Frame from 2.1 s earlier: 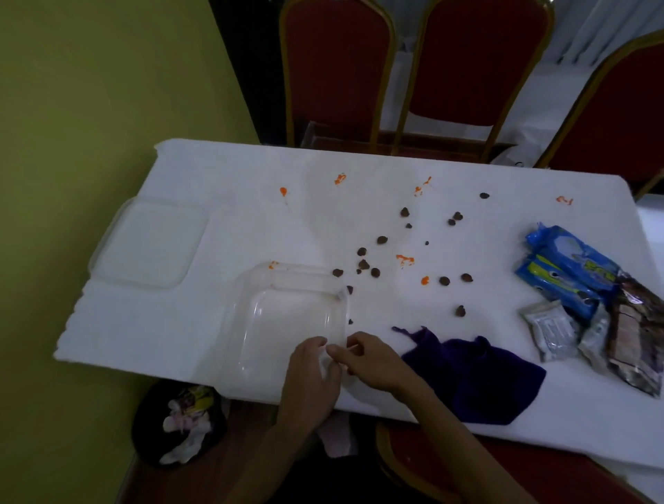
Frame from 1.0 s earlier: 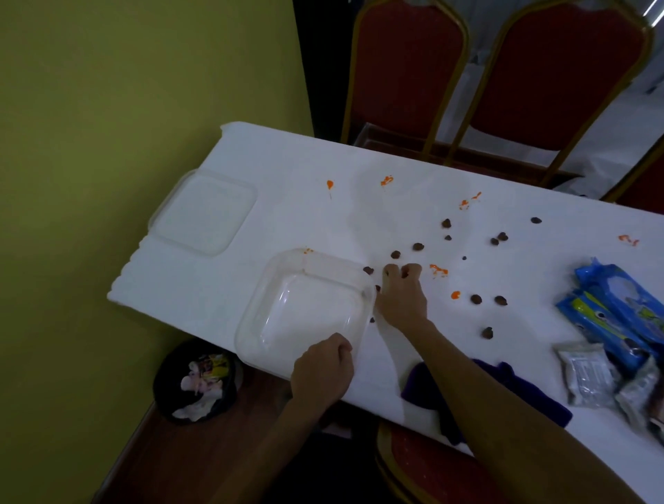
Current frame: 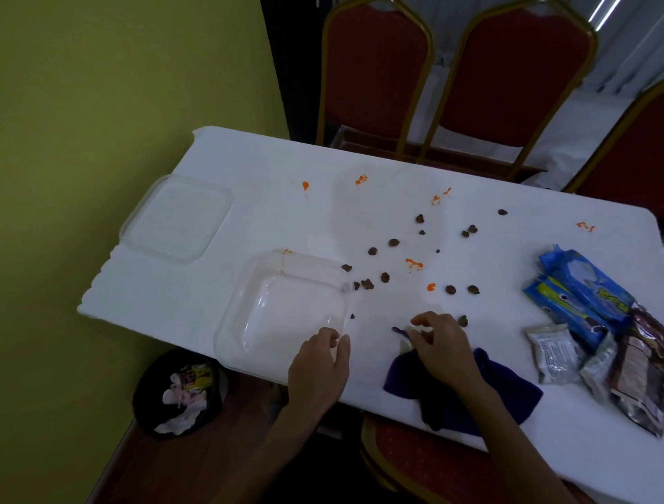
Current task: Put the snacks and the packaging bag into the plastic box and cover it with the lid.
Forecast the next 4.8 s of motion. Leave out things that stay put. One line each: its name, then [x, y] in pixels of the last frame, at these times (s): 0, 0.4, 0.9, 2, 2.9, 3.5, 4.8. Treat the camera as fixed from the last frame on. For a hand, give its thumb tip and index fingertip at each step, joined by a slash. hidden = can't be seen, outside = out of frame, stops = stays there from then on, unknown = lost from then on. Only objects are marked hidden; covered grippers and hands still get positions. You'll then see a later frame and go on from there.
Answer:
silver snack packet: [555, 352] [555, 352] [554, 349] [484, 322] [269, 300] [281, 298] [302, 305]
silver snack packet with cookie picture: [600, 367] [600, 367] [609, 350] [510, 322] [321, 300] [312, 295] [335, 311]
brown foil snack bag: [639, 369] [639, 369] [639, 369] [639, 369] [639, 369] [639, 369] outside
left hand: [346, 336]/[341, 339] [347, 337]/[341, 340] [349, 346]/[339, 332] [339, 330]/[328, 305] [274, 306]/[258, 290] [268, 314]/[275, 309] [540, 377]/[552, 372]
right hand: [410, 330]/[412, 320] [433, 371]/[439, 352] [542, 371]/[590, 354] [461, 334]/[478, 347] [291, 325]/[312, 306] [298, 325]/[313, 296] outside

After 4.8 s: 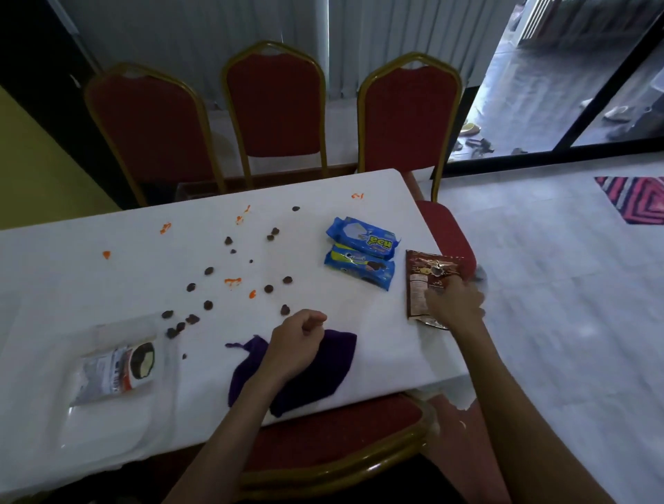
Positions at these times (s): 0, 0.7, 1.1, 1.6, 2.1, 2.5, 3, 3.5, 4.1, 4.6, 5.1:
brown foil snack bag: [432, 287] [431, 287] [406, 296] [326, 320] [312, 331] [312, 335] [313, 338] [305, 337] [257, 336] [188, 383] [144, 411]
blue and green cookie pack: [359, 266] [359, 266] [359, 266] [359, 266] [356, 264] [359, 264] [356, 266] [346, 288] [314, 297] [239, 333] [201, 360]
left hand: [319, 325]/[327, 317] [326, 332]/[335, 325] [329, 334]/[334, 331] [274, 313]/[312, 317] [293, 338]/[297, 329] [292, 341]/[296, 332] [294, 341]/[299, 336] [285, 341]/[293, 333] [224, 342]/[239, 339] [166, 373]/[179, 373] [126, 405]/[134, 403]
right hand: [426, 292]/[444, 287] [420, 303]/[454, 303] [421, 289]/[422, 302] [340, 308]/[346, 318] [366, 278]/[378, 266] [358, 288]/[375, 267] [363, 275]/[386, 270] [354, 295]/[360, 295] [313, 307]/[314, 306] [226, 344]/[229, 343] [182, 371]/[193, 368]

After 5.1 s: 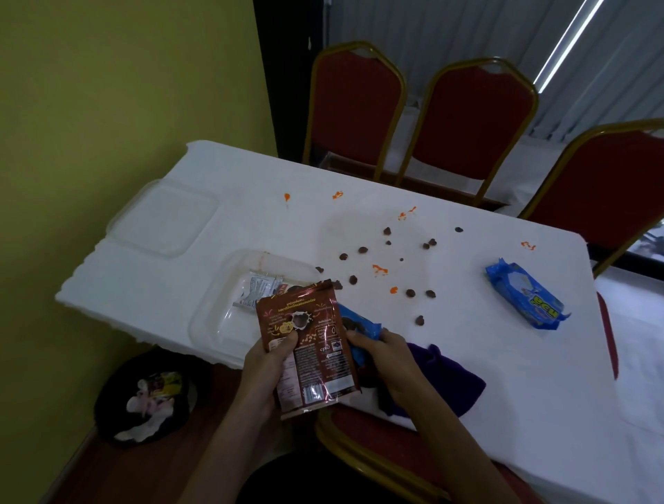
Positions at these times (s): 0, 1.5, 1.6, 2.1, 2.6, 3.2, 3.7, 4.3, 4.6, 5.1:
brown foil snack bag: [308, 348] [260, 321] [256, 321] [241, 303] [198, 277] [232, 297] [252, 308] stops
blue and green cookie pack: [358, 330] [329, 321] [329, 319] [329, 318] [278, 319] [282, 340] stops
blue wafer snack pack: [526, 294] [526, 294] [526, 294] [526, 294] [526, 294] [526, 294] [526, 294] [526, 294] [520, 286] [508, 304]
left hand: [300, 336]/[299, 336] [238, 311]/[233, 308] [236, 310]/[233, 305] [221, 290]/[221, 284] [177, 263]/[180, 254] [215, 282]/[220, 275] [275, 313]/[271, 280] [372, 294]/[380, 277] [433, 318]/[448, 313] [395, 323]/[409, 318]
right hand: [349, 333]/[350, 334] [336, 333]/[339, 333] [338, 331]/[340, 332] [335, 331]/[337, 330] [282, 323]/[287, 322] [284, 322]/[284, 312] [286, 319]/[287, 315] [416, 310]/[414, 303] [512, 298]/[524, 290] [506, 307]/[525, 306]

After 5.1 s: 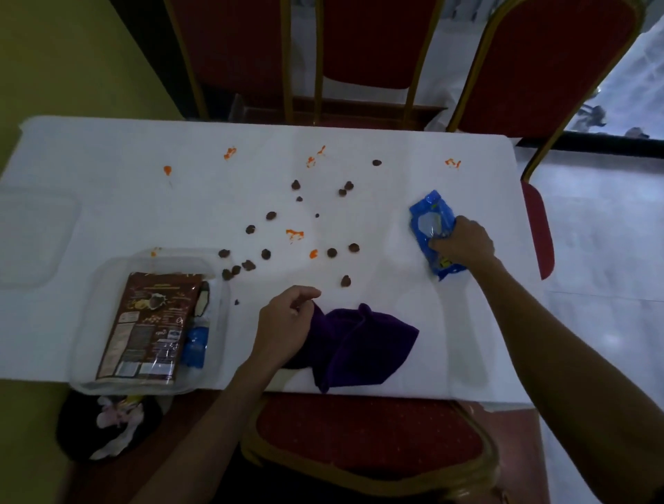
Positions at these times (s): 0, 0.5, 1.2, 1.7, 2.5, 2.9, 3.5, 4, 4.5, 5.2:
clear plastic lid: [31, 236] [31, 236] [31, 236] [31, 236] [31, 236] [39, 240] [45, 240] outside [79, 227] [171, 312]
brown foil snack bag: [151, 325] [151, 325] [143, 322] [140, 322] [124, 336] stops
blue wafer snack pack: [438, 235] [236, 310] [198, 310] [187, 312] [166, 328] stops
left hand: [307, 302]/[321, 292] [210, 296]/[222, 291] [185, 331]/[166, 298] [176, 329]/[163, 298] outside outside outside outside outside [65, 290]/[70, 281]
right hand: [431, 243]/[452, 236] [208, 316]/[227, 308] [193, 366]/[189, 319] [180, 339]/[182, 333] outside outside outside outside outside [153, 324]/[172, 319]

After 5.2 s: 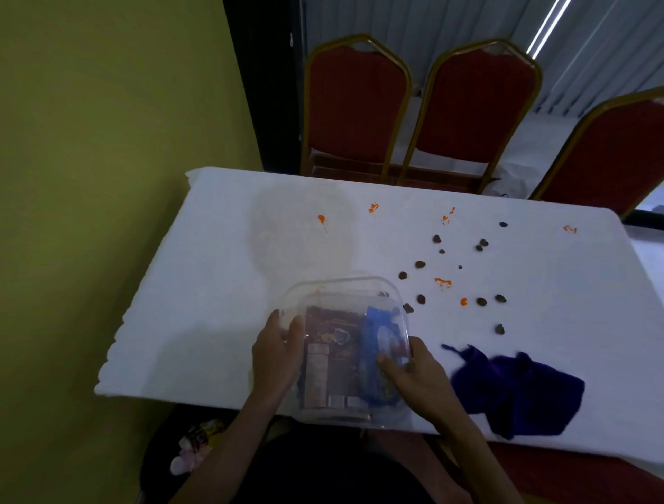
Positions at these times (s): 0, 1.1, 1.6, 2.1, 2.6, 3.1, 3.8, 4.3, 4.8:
clear plastic box: [348, 364] [351, 363] [350, 361] [345, 381] [344, 382] [343, 383] [346, 383] [346, 383] [342, 387]
clear plastic lid: [344, 348] [350, 354] [350, 353] [345, 373] [344, 377] stops
left hand: [296, 319]/[282, 311] [304, 331]/[290, 319] [310, 313]/[298, 303] [310, 301]/[306, 314] [308, 305]/[305, 315] [307, 323]/[295, 317] [298, 355]/[288, 373] [299, 353]/[283, 371] [298, 375]/[279, 395]
right hand: [380, 355]/[391, 353] [393, 327]/[397, 343] [392, 329]/[405, 343] [379, 312]/[384, 312] [378, 305]/[386, 315] [371, 321]/[382, 305] [378, 328]/[392, 318] [385, 357]/[397, 360] [381, 358]/[403, 372]

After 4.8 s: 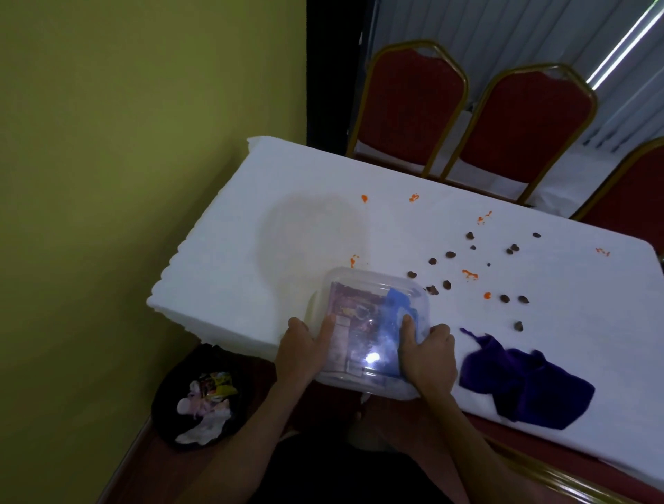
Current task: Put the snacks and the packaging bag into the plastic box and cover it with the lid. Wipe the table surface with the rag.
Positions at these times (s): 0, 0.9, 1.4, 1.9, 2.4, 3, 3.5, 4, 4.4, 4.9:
clear plastic box: [368, 335] [356, 335] [302, 314] [252, 229] [253, 166] [272, 153] stops
clear plastic lid: [368, 330] [355, 332] [301, 311] [251, 225] [253, 162] [272, 150] stops
purple rag: [525, 382] [525, 382] [525, 382] [525, 382] [525, 382] [525, 382] [525, 382] [525, 382] [525, 382] [544, 377]
left hand: [332, 315]/[310, 333] [306, 330]/[289, 349] [256, 331]/[247, 349] [211, 233]/[201, 248] [217, 165]/[209, 175] [247, 147]/[239, 154] [251, 189]/[254, 201] [330, 289]/[337, 281] [365, 318]/[369, 308] [376, 338]/[376, 306]
right hand: [408, 316]/[424, 336] [391, 314]/[407, 332] [335, 285]/[360, 299] [290, 218]/[308, 229] [283, 160]/[297, 170] [290, 166]/[308, 163] [302, 221]/[302, 219] [402, 280]/[398, 277] [460, 330]/[464, 328] [495, 368]/[509, 347]

